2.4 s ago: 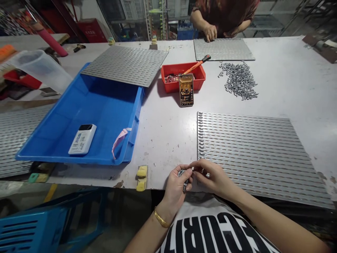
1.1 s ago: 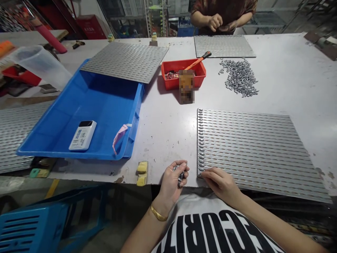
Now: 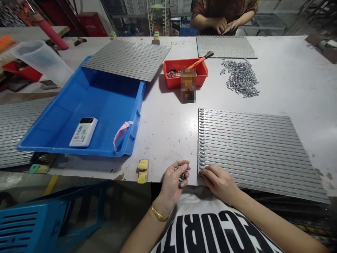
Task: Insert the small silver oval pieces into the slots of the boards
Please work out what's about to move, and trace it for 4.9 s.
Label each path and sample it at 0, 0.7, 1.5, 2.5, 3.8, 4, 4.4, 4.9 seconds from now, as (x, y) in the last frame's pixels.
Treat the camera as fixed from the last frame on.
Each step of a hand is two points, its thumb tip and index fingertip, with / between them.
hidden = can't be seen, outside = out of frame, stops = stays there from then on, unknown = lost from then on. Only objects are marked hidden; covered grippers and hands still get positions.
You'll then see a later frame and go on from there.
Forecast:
grey slotted board: (253, 151) (253, 151) (253, 151) (253, 151) (244, 150) (233, 149) (225, 148) (225, 148)
handful of small silver oval pieces: (181, 176) (183, 176) (191, 181) (181, 172) (173, 147) (170, 139) (182, 135) (185, 128)
left hand: (188, 165)/(188, 163) (192, 167)/(191, 166) (193, 165)/(195, 169) (182, 160)/(184, 161) (176, 138)/(176, 137) (175, 131)/(176, 130) (186, 126)/(189, 124) (188, 117)/(190, 120)
right hand: (206, 175)/(201, 174) (204, 173)/(199, 171) (209, 177)/(201, 175) (206, 180)/(201, 180) (213, 157)/(214, 140) (203, 158)/(204, 141) (202, 139)/(198, 130) (190, 119)/(187, 123)

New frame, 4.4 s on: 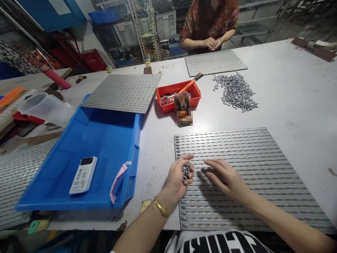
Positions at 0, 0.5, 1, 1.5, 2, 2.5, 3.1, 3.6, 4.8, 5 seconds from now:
handful of small silver oval pieces: (186, 171) (188, 163) (181, 161) (176, 160) (177, 161) (173, 158) (176, 160) (177, 160) (162, 154) (165, 156)
left hand: (189, 162)/(192, 156) (189, 151)/(192, 151) (185, 150)/(185, 154) (180, 151)/(180, 150) (180, 152)/(181, 150) (178, 148)/(177, 150) (178, 149)/(179, 150) (181, 151)/(183, 149) (160, 145)/(162, 145) (166, 146)/(168, 147)
right hand: (208, 174)/(202, 162) (192, 154)/(190, 156) (192, 152)/(188, 153) (185, 137)/(181, 138) (184, 137)/(181, 139) (182, 151)/(180, 153) (189, 136)/(187, 138) (189, 137)/(187, 139) (196, 135)/(193, 137) (195, 136)/(191, 138)

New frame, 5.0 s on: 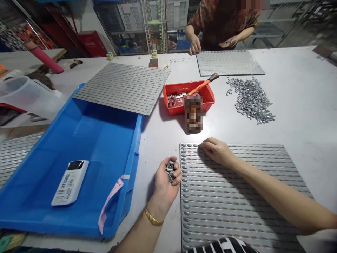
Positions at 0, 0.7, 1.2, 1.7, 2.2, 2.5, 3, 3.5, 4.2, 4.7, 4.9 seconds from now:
handful of small silver oval pieces: (171, 171) (180, 175) (181, 177) (182, 177) (159, 165) (171, 168) (174, 171) (175, 173) (175, 173) (178, 175) (181, 178)
left hand: (173, 159)/(175, 160) (178, 159)/(182, 159) (184, 163)/(184, 162) (181, 161)/(185, 165) (159, 155)/(162, 153) (172, 158)/(174, 153) (178, 160)/(178, 155) (179, 161)/(179, 156) (180, 162)/(178, 157) (183, 164)/(182, 159) (188, 166)/(186, 164)
right hand: (205, 147)/(200, 148) (185, 168)/(180, 161) (188, 165)/(183, 166) (196, 171)/(189, 172) (213, 148)/(211, 147) (209, 147)/(207, 147) (208, 146)/(206, 148) (209, 146)/(206, 148) (210, 147)/(207, 148) (208, 148)/(205, 146) (201, 165)/(195, 160)

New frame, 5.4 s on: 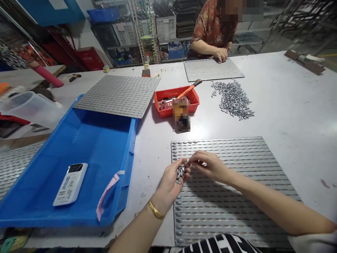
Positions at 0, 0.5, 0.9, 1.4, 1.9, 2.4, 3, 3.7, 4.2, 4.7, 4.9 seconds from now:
handful of small silver oval pieces: (181, 173) (190, 167) (195, 171) (192, 173) (192, 173) (193, 174) (196, 175) (199, 172) (199, 174) stops
left hand: (183, 160)/(185, 159) (191, 159)/(193, 155) (198, 161)/(197, 158) (199, 162)/(197, 161) (198, 160)/(194, 163) (196, 162)/(197, 163) (198, 166)/(199, 163) (198, 161)/(201, 160) (201, 162)/(202, 164) (204, 166)/(204, 165) (203, 164)/(202, 167)
right hand: (194, 162)/(190, 163) (204, 143)/(200, 144) (203, 142)/(199, 143) (203, 146)/(199, 145) (198, 166)/(197, 167) (200, 165)/(200, 166) (205, 165)/(203, 166) (219, 147)/(215, 146) (208, 141)/(205, 142) stops

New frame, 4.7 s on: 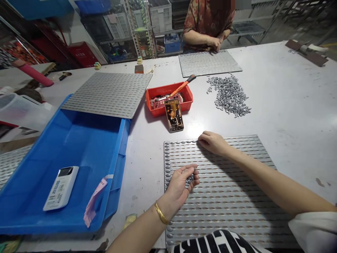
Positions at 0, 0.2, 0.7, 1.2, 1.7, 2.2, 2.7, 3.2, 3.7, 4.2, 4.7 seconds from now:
handful of small silver oval pieces: (190, 179) (188, 179) (189, 176) (188, 170) (195, 173) (194, 169) (194, 169) (191, 170) (193, 173) (197, 176) (194, 177)
left hand: (195, 168)/(195, 167) (194, 166)/(193, 169) (196, 165)/(193, 165) (190, 161)/(194, 158) (198, 159)/(200, 160) (196, 157)/(197, 156) (197, 160)/(197, 154) (195, 160)/(192, 159) (197, 162)/(199, 163) (202, 167)/(200, 164) (202, 165)/(200, 165)
right hand: (201, 141)/(199, 143) (201, 141)/(199, 143) (201, 167)/(195, 167) (212, 150)/(208, 151) (208, 141)/(204, 143) (208, 142)/(205, 144) (208, 141)/(205, 141) (199, 161)/(196, 160) (202, 164)/(195, 161) (217, 142)/(212, 143) (215, 141)/(209, 143)

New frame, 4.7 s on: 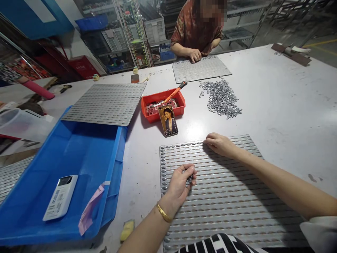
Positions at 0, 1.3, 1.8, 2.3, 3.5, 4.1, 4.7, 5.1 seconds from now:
handful of small silver oval pieces: (189, 179) (187, 178) (191, 180) (191, 181) (191, 182) (192, 182) (204, 176) (209, 174)
left hand: (195, 167)/(194, 167) (185, 165)/(189, 166) (194, 170)/(195, 167) (195, 171)/(196, 168) (196, 170)/(194, 169) (199, 171)/(196, 170) (207, 168)/(208, 164) (211, 165)/(211, 162)
right hand: (208, 143)/(203, 145) (209, 159)/(206, 157) (218, 144)/(217, 143) (212, 141)/(210, 141) (200, 171)/(197, 171) (200, 170)/(200, 172) (220, 143)/(217, 144) (216, 140)/(214, 141)

